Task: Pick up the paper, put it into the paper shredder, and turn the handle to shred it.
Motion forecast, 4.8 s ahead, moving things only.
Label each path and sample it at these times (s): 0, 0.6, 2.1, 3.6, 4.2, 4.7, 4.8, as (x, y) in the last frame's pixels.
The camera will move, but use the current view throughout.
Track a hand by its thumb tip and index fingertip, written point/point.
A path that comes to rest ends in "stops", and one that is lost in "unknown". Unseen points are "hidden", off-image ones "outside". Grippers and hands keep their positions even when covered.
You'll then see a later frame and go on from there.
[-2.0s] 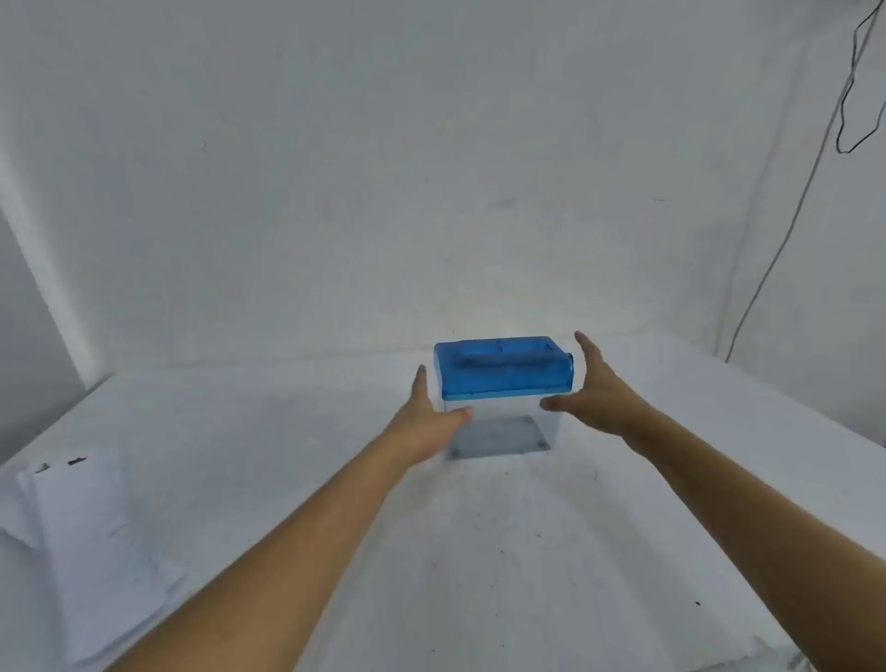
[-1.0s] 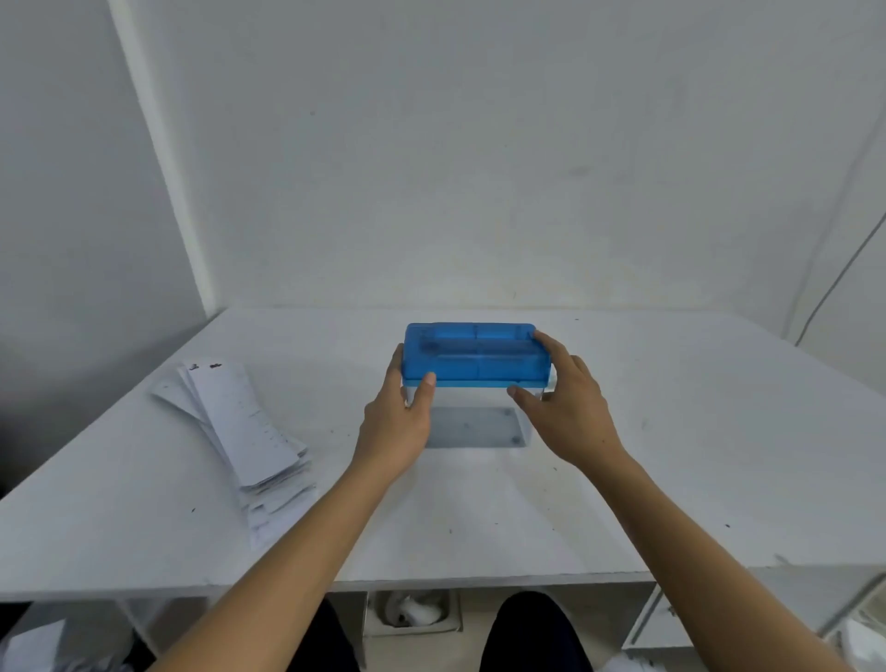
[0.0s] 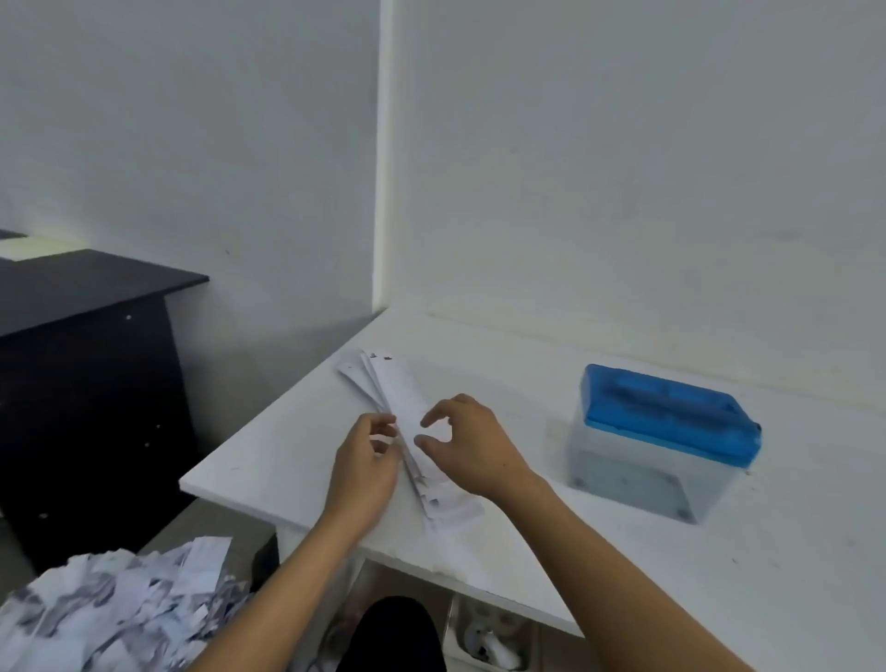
clear hand-crank paper shredder with blue lid: (658, 442) (658, 442) (658, 442) (658, 442) (658, 442) (672, 453) (678, 455)
long white paper strip: (410, 413) (404, 410) (642, 357) (641, 362) (645, 369) (657, 381) (657, 381)
left hand: (395, 436)/(395, 417) (399, 449)/(395, 420) (617, 366)/(624, 362) (620, 369)/(645, 380) (669, 387)/(638, 340) (710, 417)/(632, 321) (716, 420)/(637, 323)
right hand: (417, 434)/(422, 422) (428, 448)/(427, 448) (667, 368)/(669, 384) (753, 498)/(730, 429) (708, 511)/(732, 463) (792, 467)/(798, 464) (801, 445)/(807, 425)

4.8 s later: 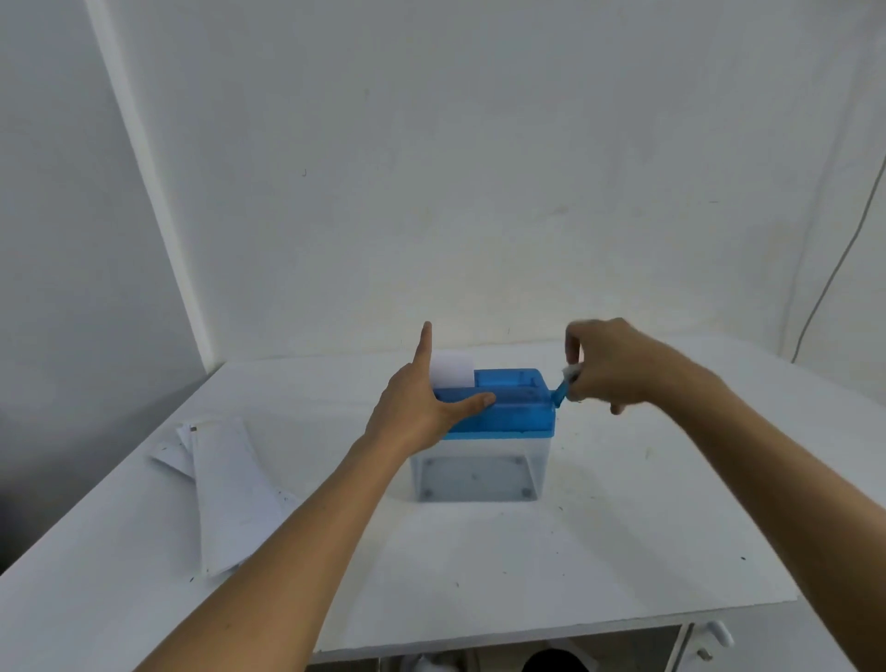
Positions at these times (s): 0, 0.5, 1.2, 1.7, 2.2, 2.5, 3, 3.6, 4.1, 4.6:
long white paper strip: (451, 369) (451, 369) (451, 369) (451, 369) (451, 357) (452, 357) (453, 359) (452, 373) (454, 380) (449, 390)
left hand: (497, 394)/(427, 321) (503, 405)/(423, 332) (502, 418)/(423, 335) (506, 421)/(428, 341) (508, 422)/(433, 345) (504, 424)/(449, 358) (508, 423)/(445, 366) (503, 420)/(446, 375) (508, 423)/(442, 373) (503, 421)/(438, 376)
right hand: (572, 392)/(572, 373) (553, 377)/(546, 375) (583, 413)/(594, 408) (555, 347)/(555, 359) (576, 429)/(577, 475) (577, 363)/(583, 401) (556, 403)/(555, 419) (587, 398)/(589, 429) (552, 390)/(555, 407) (580, 433)/(596, 459)

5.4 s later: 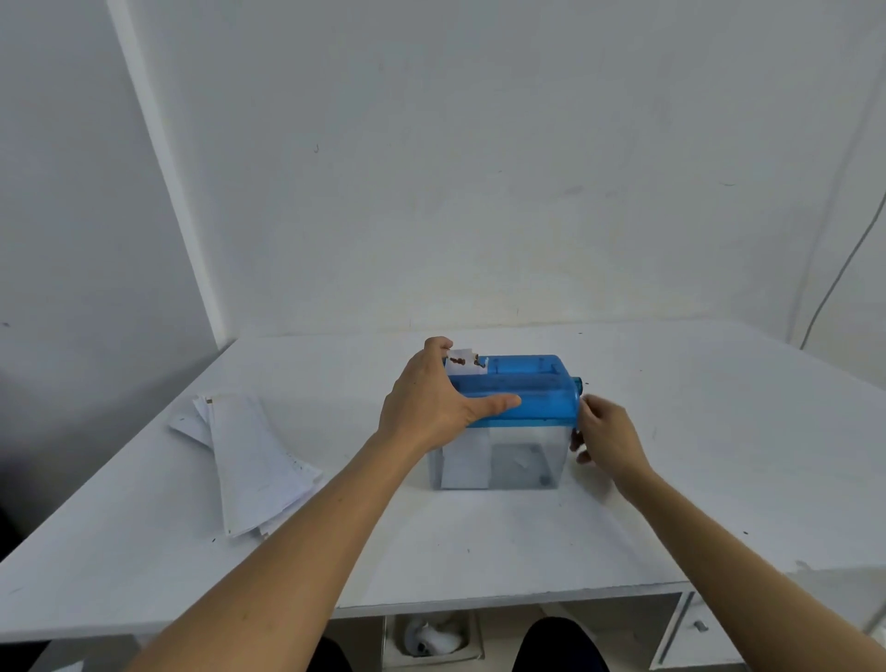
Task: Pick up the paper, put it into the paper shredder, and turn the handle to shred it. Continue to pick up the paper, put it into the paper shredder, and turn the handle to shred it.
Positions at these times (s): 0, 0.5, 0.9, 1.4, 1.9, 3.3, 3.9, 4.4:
left hand: (516, 395)/(450, 340) (517, 396)/(451, 340) (516, 395)/(453, 340) (517, 396)/(454, 341) (516, 395)/(462, 356) (493, 367)/(448, 340) (211, 471)/(193, 518) (232, 489)/(214, 532)
right hand: (575, 401)/(564, 421) (596, 404)/(606, 436) (583, 323)/(588, 330) (567, 409)/(557, 427) (596, 348)/(590, 374) (549, 325)/(531, 305) (275, 464)/(266, 470) (249, 495)/(276, 464)

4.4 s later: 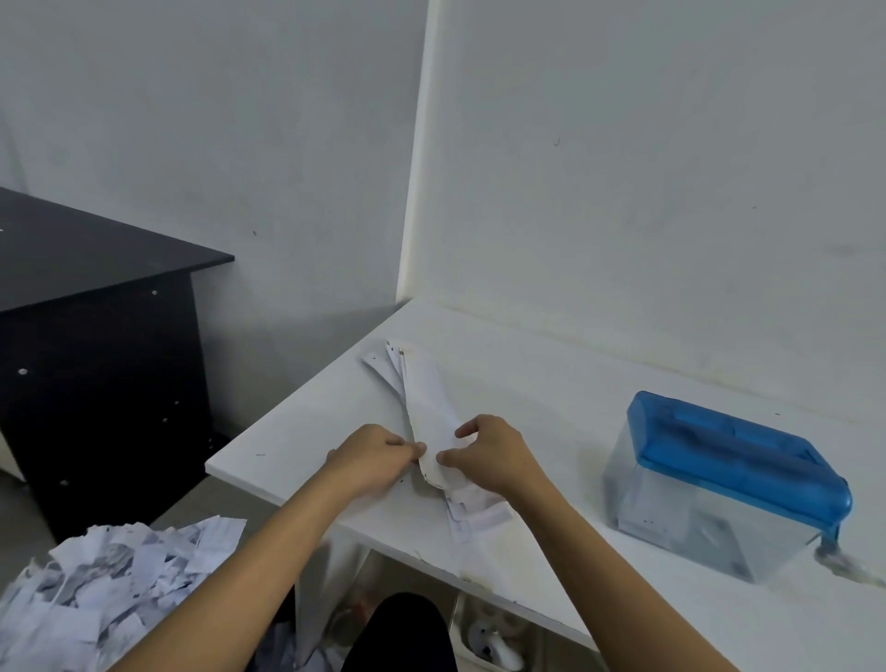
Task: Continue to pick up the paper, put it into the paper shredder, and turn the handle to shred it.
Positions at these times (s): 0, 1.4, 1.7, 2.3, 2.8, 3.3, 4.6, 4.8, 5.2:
long white paper strip: (433, 420) (439, 401) (466, 359) (601, 382) (714, 378) (701, 394) (683, 396) (684, 403) (690, 408)
left hand: (422, 442)/(405, 474) (428, 452)/(412, 471) (422, 391)/(422, 427) (613, 378)/(624, 391) (713, 395)/(693, 407) (693, 413)/(676, 415) (701, 413)/(683, 393) (700, 416)/(683, 396) (706, 419)/(688, 401)
right hand: (438, 454)/(458, 433) (475, 428)/(476, 434) (491, 401)/(492, 410) (649, 383)/(615, 396) (749, 387)/(749, 409) (734, 403)/(741, 425) (861, 557)/(855, 539) (870, 562)/outside outside

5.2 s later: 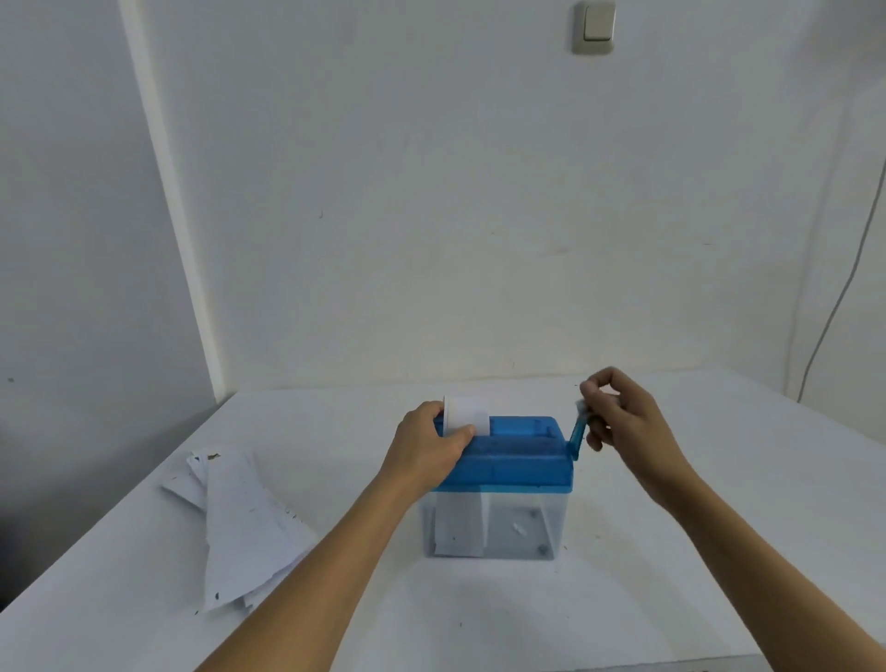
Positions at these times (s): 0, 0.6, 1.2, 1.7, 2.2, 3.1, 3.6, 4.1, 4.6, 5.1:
clear hand-crank paper shredder with blue lid: (496, 488) (494, 487) (461, 473) stops
long white paper strip: (467, 416) (466, 418) (432, 410) (433, 409) (436, 394) (437, 366) (441, 387) (432, 402) (441, 406) (434, 419)
left hand: (467, 423)/(457, 411) (474, 459)/(447, 418) (445, 454)/(418, 413) (441, 457)/(416, 421) stops
right hand: (582, 383)/(585, 403) (561, 460)/(560, 479) (554, 443)/(548, 489) (525, 329)/(530, 365) (532, 439)/(531, 470) (535, 332)/(534, 378) (538, 439)/(539, 473) (562, 451)/(566, 449) (522, 406)/(523, 420) (552, 443)/(563, 492)

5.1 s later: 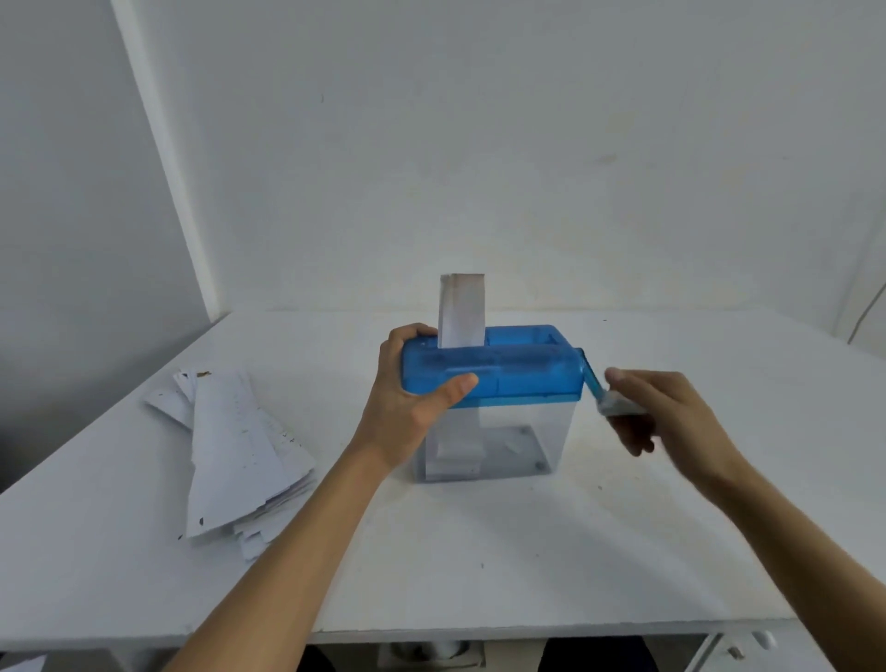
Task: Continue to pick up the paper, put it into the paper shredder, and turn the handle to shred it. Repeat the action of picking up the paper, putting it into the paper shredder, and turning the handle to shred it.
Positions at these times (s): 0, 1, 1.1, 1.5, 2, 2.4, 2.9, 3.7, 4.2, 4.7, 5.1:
long white paper strip: (461, 328) (460, 428) stops
long white paper strip: (231, 452) (231, 452) (231, 452) (231, 452) (231, 452) (231, 452) (231, 452) (231, 452) (219, 442) (231, 441) (224, 425)
left hand: (472, 376)/(438, 336) (471, 379)/(436, 335) (473, 377)/(436, 335) (472, 379)/(437, 334) (472, 381)/(438, 339) (469, 380)/(438, 338) (471, 379)/(434, 315) (178, 443)/(186, 443) (198, 450)/(208, 435) (208, 442)/(190, 414) (209, 422)/(175, 375)
right hand: (602, 367)/(613, 424) (580, 378)/(594, 435) (598, 367)/(617, 425) (589, 269)/(579, 309) (563, 292)/(560, 324) (568, 391)/(570, 425) (612, 341)/(611, 340) (259, 453)/(261, 459) (211, 477)/(248, 441) (246, 448)/(261, 474) (231, 434)/(244, 468)

